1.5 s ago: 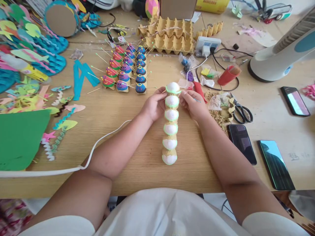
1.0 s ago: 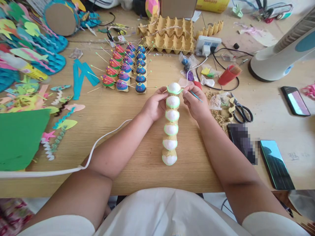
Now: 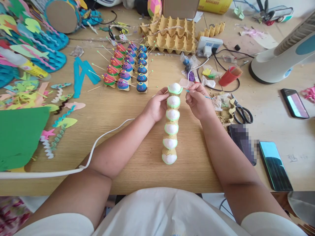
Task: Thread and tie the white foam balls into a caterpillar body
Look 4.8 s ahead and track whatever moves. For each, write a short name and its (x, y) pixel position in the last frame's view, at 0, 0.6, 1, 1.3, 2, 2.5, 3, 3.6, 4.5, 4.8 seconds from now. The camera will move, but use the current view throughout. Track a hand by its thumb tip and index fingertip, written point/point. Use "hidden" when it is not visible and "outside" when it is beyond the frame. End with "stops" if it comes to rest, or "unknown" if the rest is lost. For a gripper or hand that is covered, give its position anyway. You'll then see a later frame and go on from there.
thin blue craft tool: (201, 94) (193, 93) (193, 93) (192, 93) (192, 94) (190, 94) (191, 93) (190, 94) (194, 93) (194, 93)
right hand: (188, 86)/(192, 90) (181, 91)/(187, 93) (185, 89)/(188, 94) (182, 88)/(188, 93) (180, 91)/(185, 93) (180, 93)/(184, 94) (181, 92)/(185, 93) (179, 92)/(184, 94) (184, 93)/(190, 93) (184, 93)/(188, 94)

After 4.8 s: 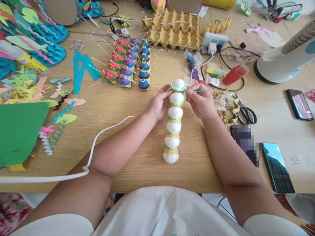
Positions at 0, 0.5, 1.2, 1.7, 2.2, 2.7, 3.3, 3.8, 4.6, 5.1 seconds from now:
egg-carton caterpillar with white and green balls: (175, 119) (175, 120) (176, 119) (176, 120) (176, 120) (177, 120) (175, 122) (164, 122) stops
left hand: (171, 84)/(169, 80) (170, 84)/(171, 80) (172, 86)/(169, 80) (174, 87)/(171, 86) (175, 88)/(171, 86) (173, 89)/(169, 84) (176, 88)/(169, 82) (176, 89)/(171, 83) (176, 93)/(173, 85) (176, 93)/(172, 85)
right hand: (188, 91)/(191, 92) (190, 88)/(193, 90) (187, 89)/(191, 92) (185, 89)/(188, 92) (185, 89)/(188, 92) (185, 89)/(188, 93) (185, 94)/(188, 92) (184, 96)/(188, 96) (181, 97)/(185, 97) (181, 98)/(187, 98)

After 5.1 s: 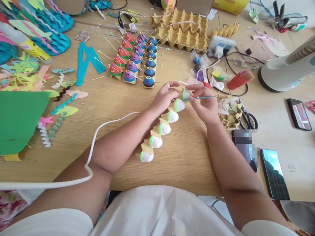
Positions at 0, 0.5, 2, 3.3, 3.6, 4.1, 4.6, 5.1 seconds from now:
right hand: (186, 98)/(192, 100) (185, 97)/(188, 97) (186, 97)/(189, 98) (190, 93)/(191, 95) (191, 92)/(192, 94) (192, 91)/(193, 93) (193, 89)/(194, 93) (191, 92)/(192, 94)

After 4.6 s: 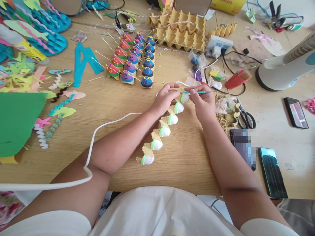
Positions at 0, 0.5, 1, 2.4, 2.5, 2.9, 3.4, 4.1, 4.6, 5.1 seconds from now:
thin blue craft tool: (199, 92) (198, 93) (197, 93) (196, 92) (196, 92) (197, 95) (198, 93) (198, 91) (193, 89) (194, 89)
left hand: (179, 92)/(179, 87) (181, 91)/(178, 87) (180, 92)/(178, 87) (181, 93)/(178, 86) (182, 93)/(178, 87) (183, 93)/(179, 87) (184, 92)/(177, 86) (181, 86)/(172, 84) (177, 84)/(169, 83) (179, 84)/(171, 83)
right hand: (191, 89)/(192, 93) (189, 91)/(190, 94) (188, 91)/(189, 94) (192, 88)/(194, 93) (191, 90)/(194, 93) (191, 90)/(195, 96) (193, 88)/(194, 95) (190, 83)/(191, 90) (186, 83)/(187, 90) (186, 82)/(186, 90)

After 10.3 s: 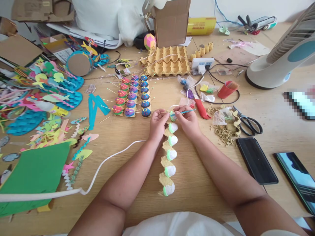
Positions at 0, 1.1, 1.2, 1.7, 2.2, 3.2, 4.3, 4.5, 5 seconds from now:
left hand: (171, 111)/(163, 111) (170, 111)/(162, 111) (170, 112)/(162, 111) (170, 112)/(162, 111) (170, 112)/(162, 111) (170, 111)/(162, 110) (173, 111)/(165, 111) (175, 112)/(166, 111) (178, 114)/(169, 113)
right hand: (174, 110)/(178, 114) (176, 109)/(180, 114) (176, 110)/(180, 114) (177, 110)/(180, 114) (177, 110)/(179, 114) (180, 108)/(183, 113) stops

